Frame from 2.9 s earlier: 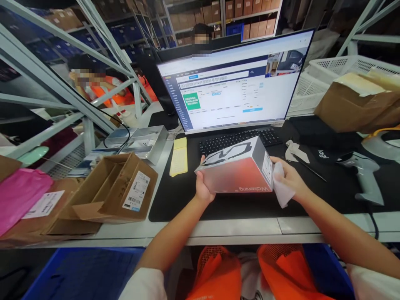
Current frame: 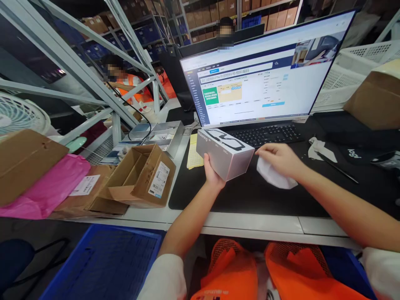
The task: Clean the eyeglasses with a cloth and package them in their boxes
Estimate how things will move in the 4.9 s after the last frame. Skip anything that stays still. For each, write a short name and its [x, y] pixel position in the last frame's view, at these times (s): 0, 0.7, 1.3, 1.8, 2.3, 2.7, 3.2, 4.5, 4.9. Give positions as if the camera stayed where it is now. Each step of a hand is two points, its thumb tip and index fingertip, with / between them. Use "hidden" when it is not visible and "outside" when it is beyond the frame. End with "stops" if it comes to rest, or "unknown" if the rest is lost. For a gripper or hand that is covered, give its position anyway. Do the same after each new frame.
silver box sleeve with glasses picture: [225, 152] [214, 148] [215, 150] [218, 150] [218, 151] [221, 152] [232, 156] [234, 181] [232, 180]
white cleaning cloth: [274, 173] [261, 184] [337, 151] [364, 185] [302, 198] [288, 218] [293, 220] [315, 214] [317, 219]
black utility knife: [338, 167] [338, 167] [335, 162] [333, 159] [275, 161] [257, 179] [264, 180] [273, 185] [271, 187]
left hand: [205, 152]/[219, 148] [197, 153]/[209, 146] [200, 151]/[210, 143] [202, 152]/[212, 144] [203, 154]/[214, 148] [204, 155]/[216, 148] [215, 154]/[229, 152] [247, 192]/[251, 170] [240, 195]/[250, 177]
right hand: [259, 151]/[257, 156] [245, 165]/[238, 160] [318, 124]/[322, 141] [338, 168]/[344, 169] [286, 169]/[274, 164] [267, 183]/[252, 175] [274, 188]/[261, 180] [282, 194]/[271, 186] [281, 196]/[267, 188]

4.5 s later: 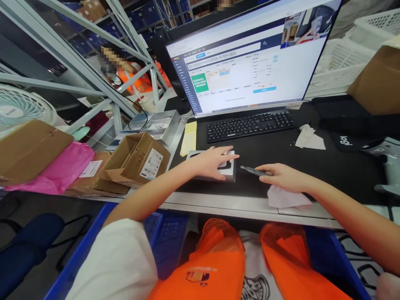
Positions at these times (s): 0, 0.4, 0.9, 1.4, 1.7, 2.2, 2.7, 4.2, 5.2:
silver box sleeve with glasses picture: [211, 166] [212, 166] [212, 168] [212, 164] [213, 160] [217, 160] [221, 165] [221, 158] [226, 161]
white cleaning cloth: [286, 197] [284, 201] [280, 203] [276, 187] [268, 178] [286, 170] [289, 181] [274, 170] [274, 158]
black utility knife: [254, 171] [251, 172] [243, 175] [244, 162] [242, 160] [263, 148] [265, 160] [245, 159] [252, 151]
left hand: [223, 176]/[228, 156] [219, 179]/[231, 164] [217, 185]/[226, 168] [218, 179]/[226, 160] [215, 173]/[222, 149] [230, 181]/[240, 169] [227, 178]/[238, 165] [228, 178]/[236, 155] [208, 175]/[205, 149]
right hand: [258, 179]/[252, 172] [254, 180]/[247, 173] [246, 184]/[237, 180] [254, 176]/[240, 161] [261, 157]/[254, 159] [281, 149]/[275, 150] [281, 160]/[273, 163] [259, 151]/[255, 159] [254, 144]/[260, 153]

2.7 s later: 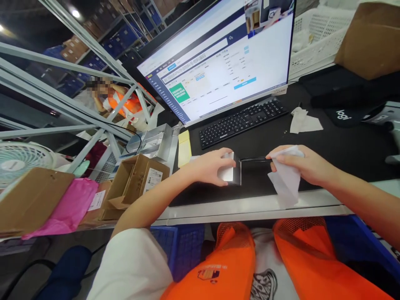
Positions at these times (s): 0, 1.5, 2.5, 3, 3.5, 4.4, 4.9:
silver box sleeve with glasses picture: [217, 170] [216, 164] [224, 165] [198, 178] [179, 181] [133, 172] [169, 175]
white cleaning cloth: [286, 176] [264, 170] [265, 155] [263, 154] [260, 147] [253, 147] [265, 151]
black utility knife: [256, 159] [233, 164] [243, 152] hidden hidden hidden hidden
inner box tray: hidden hidden [254, 157] [236, 165] [226, 167] [245, 146] [262, 154]
black glasses case: hidden hidden hidden [236, 163] [226, 162] [239, 141] [250, 151]
left hand: [225, 183]/[234, 167] [225, 184]/[228, 159] [207, 184]/[199, 157] [180, 199]/[170, 172] [154, 205]/[144, 174] [101, 204]/[76, 160] [166, 182]/[166, 167]
right hand: [272, 156]/[267, 159] [243, 154]/[244, 161] [242, 144]/[250, 153] [240, 147]/[250, 157] [232, 136]/[247, 147] [251, 163]/[248, 136] [256, 165]/[260, 144]

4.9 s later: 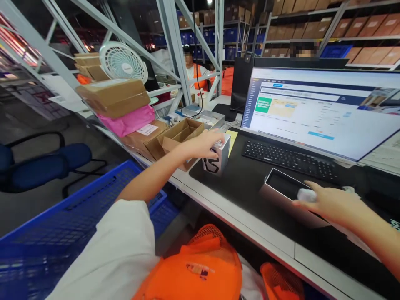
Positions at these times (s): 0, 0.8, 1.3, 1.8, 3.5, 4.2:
white cleaning cloth: [308, 197] [353, 227] [363, 224] [349, 237] [329, 222] [335, 169]
inner box tray: [292, 197] [297, 200] [290, 197] [282, 196] [285, 186] [285, 186]
black glasses case: [289, 187] [299, 195] [294, 192] [288, 192] [256, 176] [280, 167]
left hand: [216, 157]/[224, 146] [196, 141]/[201, 142] [318, 212]/[318, 209] [326, 214]/[324, 208] [239, 178]/[240, 155] [271, 167]/[266, 151]
right hand: [293, 201]/[303, 188] [331, 205]/[333, 200] [354, 204]/[349, 199] [335, 216]/[321, 201] [323, 202]/[316, 197] [339, 163]/[342, 155]

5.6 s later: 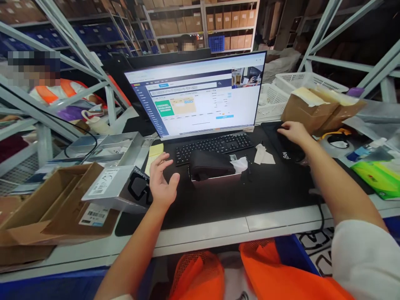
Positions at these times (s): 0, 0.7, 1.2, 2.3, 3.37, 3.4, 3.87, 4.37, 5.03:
black fabric headband: hidden [241, 143] [244, 140] [265, 158] [207, 169] [208, 170] [241, 151] [210, 179] [204, 186]
left hand: [178, 173]/[173, 162] [235, 170]/[236, 158] [215, 159]/[217, 146] [248, 179]/[246, 173] [191, 157]/[206, 154] [193, 158]/[206, 156] [200, 170]/[215, 152] [189, 169]/[196, 145] [197, 173]/[207, 150]

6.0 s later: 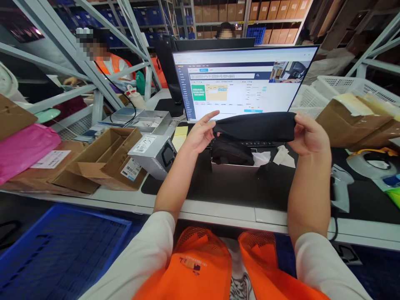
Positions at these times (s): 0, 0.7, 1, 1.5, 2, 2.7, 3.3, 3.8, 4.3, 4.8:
black fabric headband: [255, 128] [253, 138] [245, 135] [248, 135] [247, 131] [249, 130] [235, 144] [231, 145] stops
left hand: [218, 122]/[219, 112] [227, 138]/[217, 144] [210, 120]/[210, 121] [219, 123]/[212, 130] [217, 128]/[211, 123] [214, 127]/[217, 125] [214, 141]/[215, 137] [211, 140]/[213, 134] [224, 138]/[225, 137] [222, 138]/[224, 138]
right hand: [294, 118]/[292, 122] [284, 130]/[284, 111] [281, 130]/[280, 116] [279, 128]/[279, 122] [280, 126]/[280, 112] [282, 124]/[281, 121] [257, 149]/[262, 150] [252, 140]/[251, 142] [244, 154]/[253, 162] [245, 147]/[245, 151]

